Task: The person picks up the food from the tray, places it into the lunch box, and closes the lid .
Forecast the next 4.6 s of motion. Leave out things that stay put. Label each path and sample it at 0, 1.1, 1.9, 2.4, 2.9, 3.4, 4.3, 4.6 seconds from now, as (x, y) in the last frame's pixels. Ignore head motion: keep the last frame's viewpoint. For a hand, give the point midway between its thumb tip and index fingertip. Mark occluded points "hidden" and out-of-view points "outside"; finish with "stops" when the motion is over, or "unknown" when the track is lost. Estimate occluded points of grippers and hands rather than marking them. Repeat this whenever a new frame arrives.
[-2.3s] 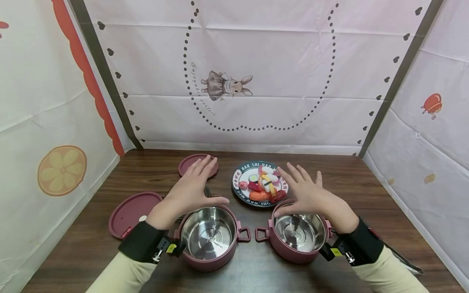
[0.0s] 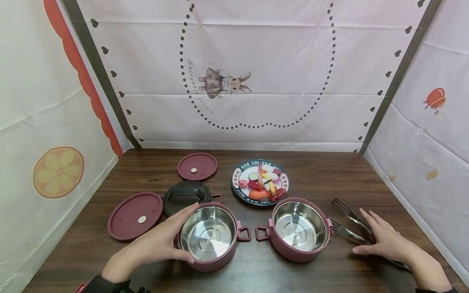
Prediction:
metal tongs: (366, 233) (361, 208) (289, 183) (286, 181) (271, 186) (257, 210) (284, 182) (288, 177)
yellow egg sushi: (268, 184) (268, 184) (268, 184) (263, 179) (251, 185) (218, 238) stops
right hand: (346, 226) (349, 208) (288, 185) (286, 187) (272, 189) (251, 212) (280, 185) (283, 182)

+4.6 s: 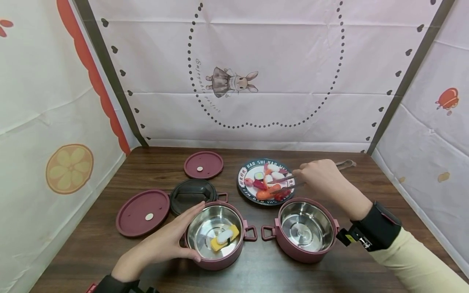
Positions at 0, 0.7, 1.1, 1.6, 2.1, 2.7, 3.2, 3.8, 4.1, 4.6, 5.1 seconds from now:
metal tongs: (302, 177) (288, 175) (288, 174) (270, 179) (246, 200) (248, 198) (272, 176) (291, 168) (289, 167) (281, 164) (281, 164)
orange sausage: (268, 192) (267, 190) (266, 187) (242, 192) (215, 220) (211, 227) stops
right hand: (290, 182) (280, 176) (279, 173) (262, 176) (235, 195) (240, 191) (261, 176) (283, 165) (278, 164) (270, 164) (271, 162)

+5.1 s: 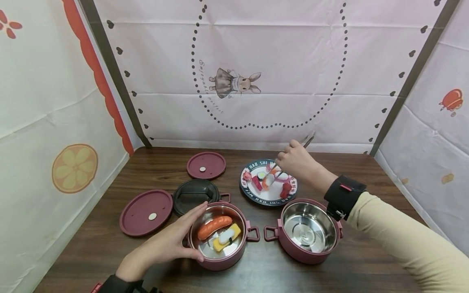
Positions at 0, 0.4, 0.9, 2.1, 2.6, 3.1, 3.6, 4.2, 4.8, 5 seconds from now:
metal tongs: (284, 164) (278, 161) (252, 179) (250, 198) (278, 177) (300, 173) (310, 178) (312, 180) stops
orange sushi with white rice: (268, 180) (258, 175) (232, 199) (212, 252) stops
right hand: (273, 163) (266, 157) (241, 174) (240, 191) (270, 173) (293, 171) (300, 182) (302, 186) stops

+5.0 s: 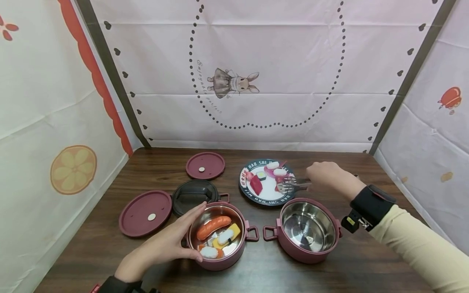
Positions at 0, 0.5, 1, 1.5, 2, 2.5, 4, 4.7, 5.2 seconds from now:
metal tongs: (309, 181) (301, 178) (300, 176) (297, 171) (273, 186) (247, 203) (273, 192) (292, 184) (292, 182)
red toy crayfish: (282, 187) (283, 185) (282, 183) (270, 178) (238, 196) (207, 226) (206, 238) stops
right hand: (299, 187) (294, 186) (293, 179) (288, 175) (262, 189) (241, 201) (262, 191) (276, 185) (277, 184)

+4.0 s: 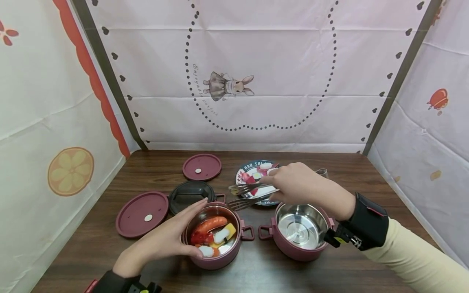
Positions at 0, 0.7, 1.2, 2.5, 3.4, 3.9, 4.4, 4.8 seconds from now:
metal tongs: (267, 191) (286, 183) (286, 182) (272, 179) (294, 170) (329, 191) (333, 199) (323, 190)
dark red meat slice: (251, 183) (251, 183) (251, 183) (253, 183) (272, 181) (299, 202) (301, 215) (294, 227)
left hand: (199, 222) (240, 236) (276, 225) (277, 221) stops
right hand: (256, 190) (270, 184) (271, 184) (263, 183) (285, 178) (319, 198) (322, 207) (309, 197)

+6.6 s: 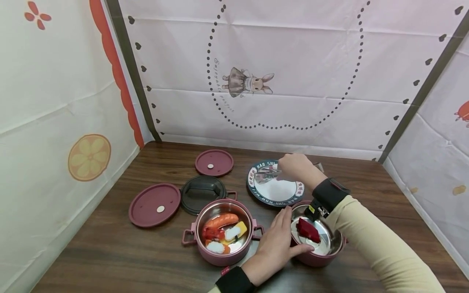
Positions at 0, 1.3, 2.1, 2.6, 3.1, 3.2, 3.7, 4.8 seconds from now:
metal tongs: (282, 171) (328, 187) (367, 223) (363, 218) (342, 189) (340, 184) (319, 164) (293, 171)
small pink food piece: (260, 177) (292, 185) (299, 225) (299, 225) (299, 225) (299, 225) hidden hidden
right hand: (269, 176) (309, 189) (347, 223) (342, 217) (325, 191) (322, 184) (305, 166) (280, 172)

